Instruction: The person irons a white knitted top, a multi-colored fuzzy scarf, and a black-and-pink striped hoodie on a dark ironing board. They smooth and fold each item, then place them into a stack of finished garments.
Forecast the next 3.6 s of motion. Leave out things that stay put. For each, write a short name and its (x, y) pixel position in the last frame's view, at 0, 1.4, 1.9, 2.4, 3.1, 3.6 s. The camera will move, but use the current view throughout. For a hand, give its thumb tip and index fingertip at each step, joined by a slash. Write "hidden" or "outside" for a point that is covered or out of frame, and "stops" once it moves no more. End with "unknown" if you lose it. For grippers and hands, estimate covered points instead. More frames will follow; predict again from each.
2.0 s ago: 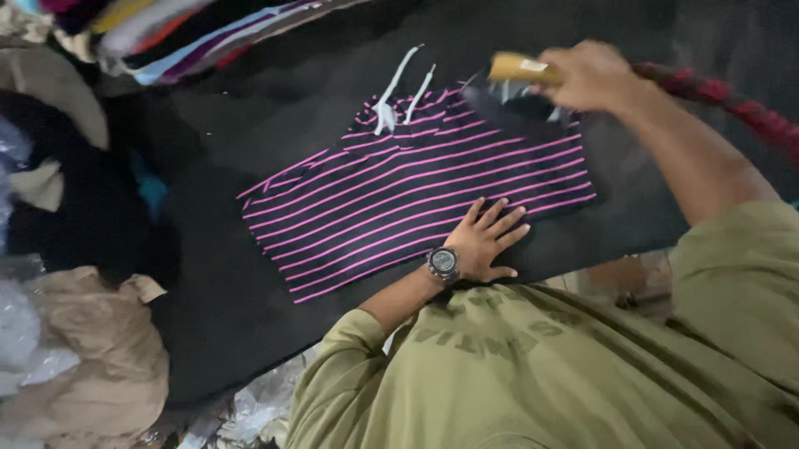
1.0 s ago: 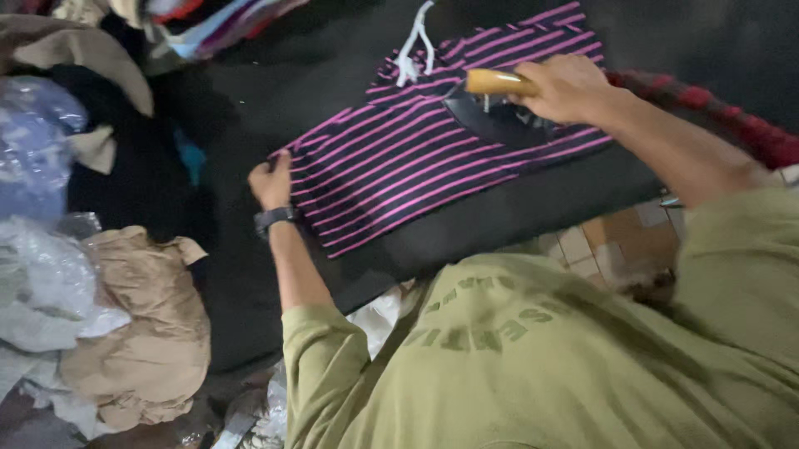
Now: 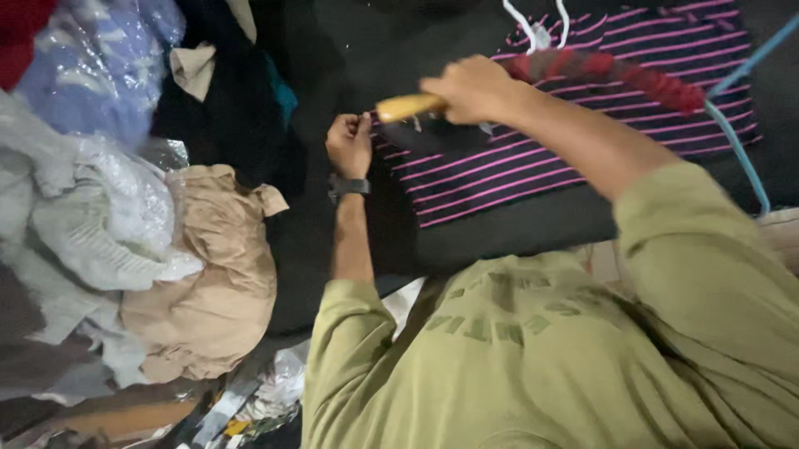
steam iron with wooden handle: (431, 125) (559, 78) (670, 55) (681, 66) (540, 162) (551, 189)
black-and-pink striped hoodie: (549, 143) (531, 131) (531, 131) (522, 125) (535, 99) (519, 111)
left hand: (368, 112)/(359, 118) (451, 192)/(424, 162) (449, 197)/(421, 166) (393, 183)/(387, 201) (402, 190)/(388, 193) (395, 191)/(384, 198)
right hand: (452, 111)/(434, 92) (574, 72)/(552, 29) (681, 48)/(653, 12) (688, 59)/(679, 45) (566, 143)/(541, 131) (570, 171)/(538, 171)

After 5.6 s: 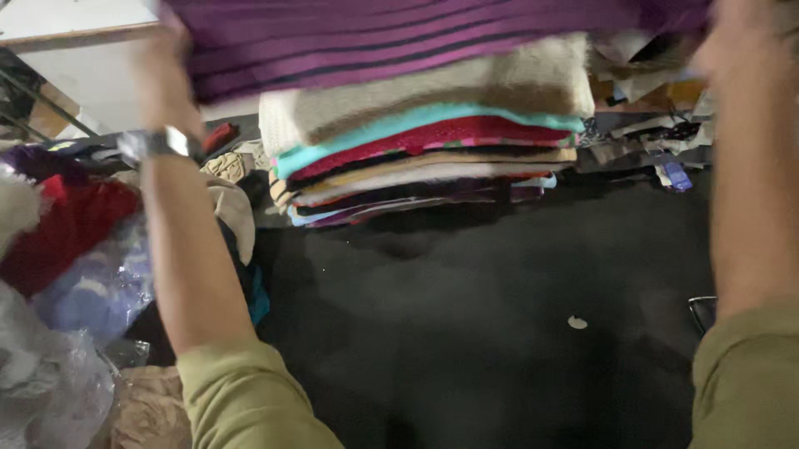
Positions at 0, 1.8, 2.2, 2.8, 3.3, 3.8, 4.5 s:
blue short-sleeved top: hidden (213, 333) (521, 422) outside outside (450, 411) outside
left hand: (171, 22)/(168, 35) (447, 359)/(413, 316) outside/(440, 420) outside outside/(157, 437) (311, 410)/(276, 411) outside/(479, 447)
right hand: outside outside/(444, 430) outside/(548, 430) outside (705, 365)/(711, 359) (609, 397)/(613, 398) outside

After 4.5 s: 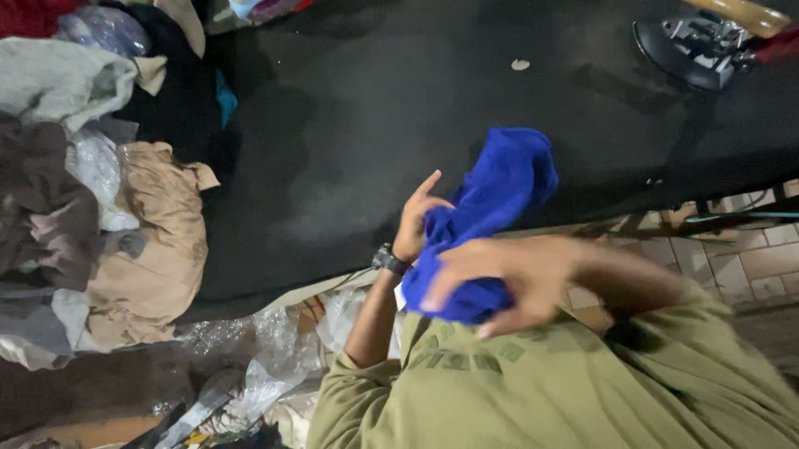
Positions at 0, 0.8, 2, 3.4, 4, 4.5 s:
blue short-sleeved top: (484, 218) (453, 192) (454, 140) (435, 144) (451, 146) (459, 147)
left hand: (434, 206)/(434, 188) (236, 172)/(194, 160) (337, 149)/(327, 146) (255, 101)/(226, 87) (336, 218)/(327, 223) (401, 118)/(377, 93)
right hand: (486, 325)/(442, 298) (684, 92)/(692, 80) (474, 150)/(477, 142) (599, 16)/outside (572, 157)/(586, 157) (468, 119)/(475, 96)

